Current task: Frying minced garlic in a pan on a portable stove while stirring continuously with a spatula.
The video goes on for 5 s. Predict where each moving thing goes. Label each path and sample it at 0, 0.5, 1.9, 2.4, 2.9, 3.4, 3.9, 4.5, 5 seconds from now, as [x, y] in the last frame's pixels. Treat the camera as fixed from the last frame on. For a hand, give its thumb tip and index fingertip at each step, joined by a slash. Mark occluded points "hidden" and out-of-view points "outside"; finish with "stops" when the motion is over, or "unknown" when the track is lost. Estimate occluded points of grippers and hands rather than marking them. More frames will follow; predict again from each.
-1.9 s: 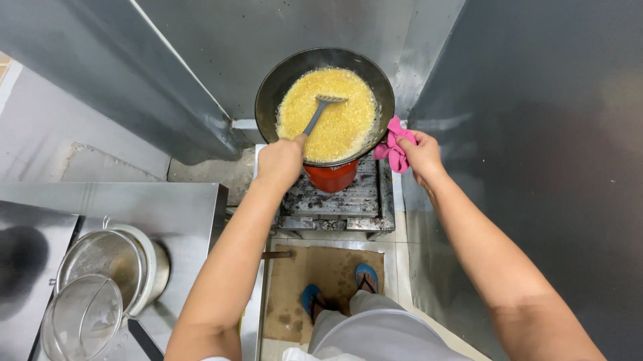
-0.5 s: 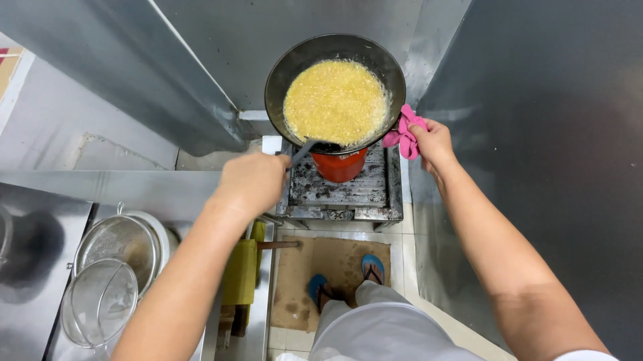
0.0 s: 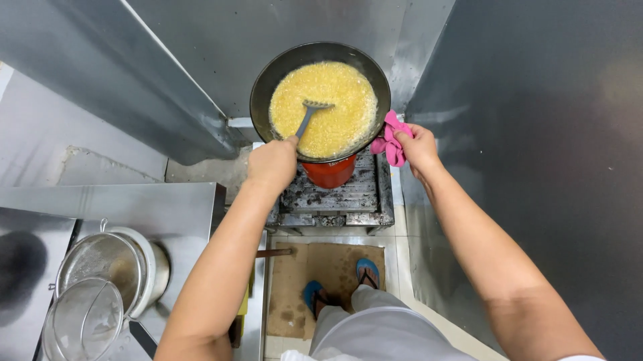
grey slotted spatula: [307, 116] [320, 110] [317, 139] [319, 104] [304, 134] [279, 149] [292, 135] [309, 104] [276, 129]
left hand: [292, 155]/[295, 151] [308, 150]/[309, 143] [294, 174]/[299, 165] [299, 144]/[304, 136] [278, 166]/[289, 162] [252, 174]/[257, 169] [268, 168]/[275, 160] [282, 140]/[291, 132] [248, 165]/[258, 159]

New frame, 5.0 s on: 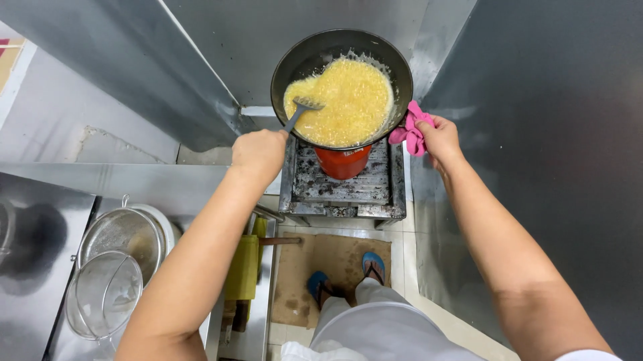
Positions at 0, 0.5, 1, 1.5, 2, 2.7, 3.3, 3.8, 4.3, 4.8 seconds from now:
grey slotted spatula: [297, 114] [298, 128] [317, 112] [335, 90] [325, 130] [316, 139] [345, 100] [335, 117] [311, 137] [310, 135]
left hand: [268, 148]/[278, 143] [267, 151]/[273, 153] [292, 148]/[297, 138] [316, 130]/[322, 124] [299, 161]/[305, 152] [288, 158]/[295, 153] [325, 133]/[328, 125] [314, 154]/[318, 147] [286, 160]/[291, 154] [283, 162]/[289, 153]

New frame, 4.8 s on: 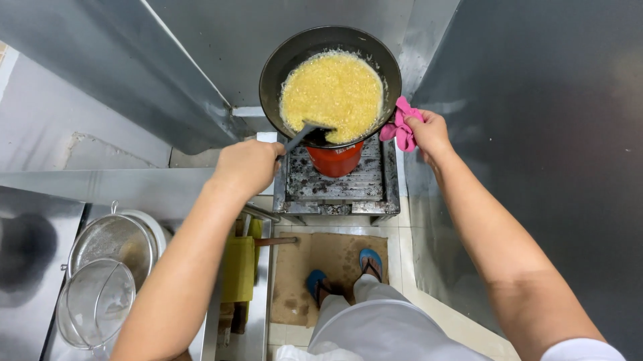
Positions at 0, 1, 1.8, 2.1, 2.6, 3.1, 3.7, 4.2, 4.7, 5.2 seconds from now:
grey slotted spatula: [300, 135] [301, 111] [287, 142] [302, 125] [319, 87] [318, 118] [285, 130] [321, 124] [323, 91] [303, 124]
left hand: [274, 164]/[281, 155] [274, 142]/[284, 136] [259, 164]/[262, 163] [275, 156]/[283, 146] [300, 125]/[307, 114] [292, 148]/[303, 145] [256, 152]/[264, 150] [299, 158]/[304, 150] [300, 130]/[310, 123] [274, 156]/[288, 150]

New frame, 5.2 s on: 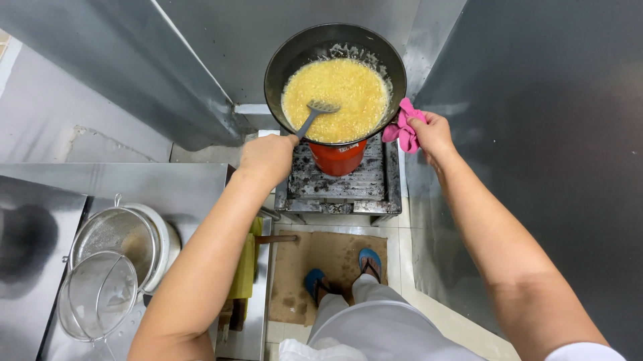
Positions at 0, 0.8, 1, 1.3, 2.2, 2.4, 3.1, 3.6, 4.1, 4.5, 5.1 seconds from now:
grey slotted spatula: [309, 120] [290, 128] [294, 113] [307, 93] [312, 132] [295, 127] [312, 113] [314, 116] [316, 121] [313, 116] [334, 125]
left hand: [280, 151]/[294, 146] [262, 157]/[270, 151] [270, 145]/[275, 140] [284, 125]/[294, 124] [279, 159]/[289, 149] [264, 149]/[271, 141] [287, 154]/[296, 142] [294, 158]/[302, 156] [303, 163]/[307, 163] [301, 157]/[305, 159] [321, 164]/[324, 162]

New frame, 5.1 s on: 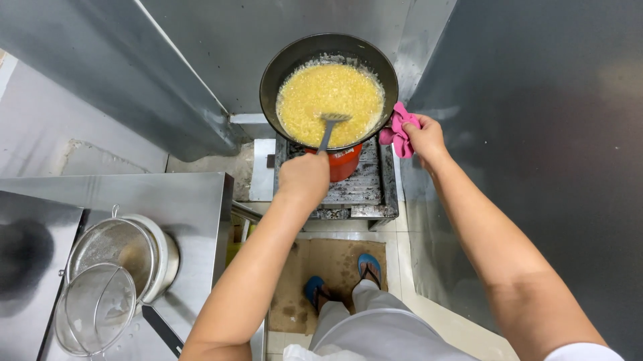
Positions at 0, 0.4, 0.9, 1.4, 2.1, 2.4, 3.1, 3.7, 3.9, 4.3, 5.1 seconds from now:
grey slotted spatula: [328, 130] [313, 130] [314, 131] [320, 134] [330, 113] [322, 132] [329, 112] [316, 113] [330, 127] [297, 106] [311, 111]
left hand: [316, 169]/[319, 167] [306, 170]/[308, 170] [308, 175]/[310, 173] [314, 175]/[314, 173] [319, 154]/[322, 151] [317, 171]/[318, 174] [319, 152]/[321, 149] [308, 155]/[309, 153] [319, 166]/[320, 168] [282, 136]/[285, 128] [290, 146]/[298, 133]

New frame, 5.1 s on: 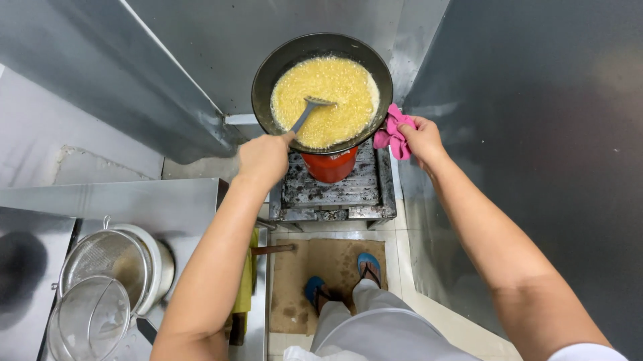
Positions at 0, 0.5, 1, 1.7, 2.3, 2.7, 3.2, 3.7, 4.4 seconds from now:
grey slotted spatula: [304, 115] [305, 87] [313, 138] [297, 146] [313, 96] [309, 104] [284, 138] [292, 145] [299, 133]
left hand: [284, 151]/[292, 138] [300, 124]/[303, 113] [286, 175]/[301, 166] [269, 175]/[280, 167] [303, 131]/[305, 122] [291, 144]/[301, 132] [263, 166]/[268, 157] [262, 175]/[275, 165] [284, 173]/[291, 163]

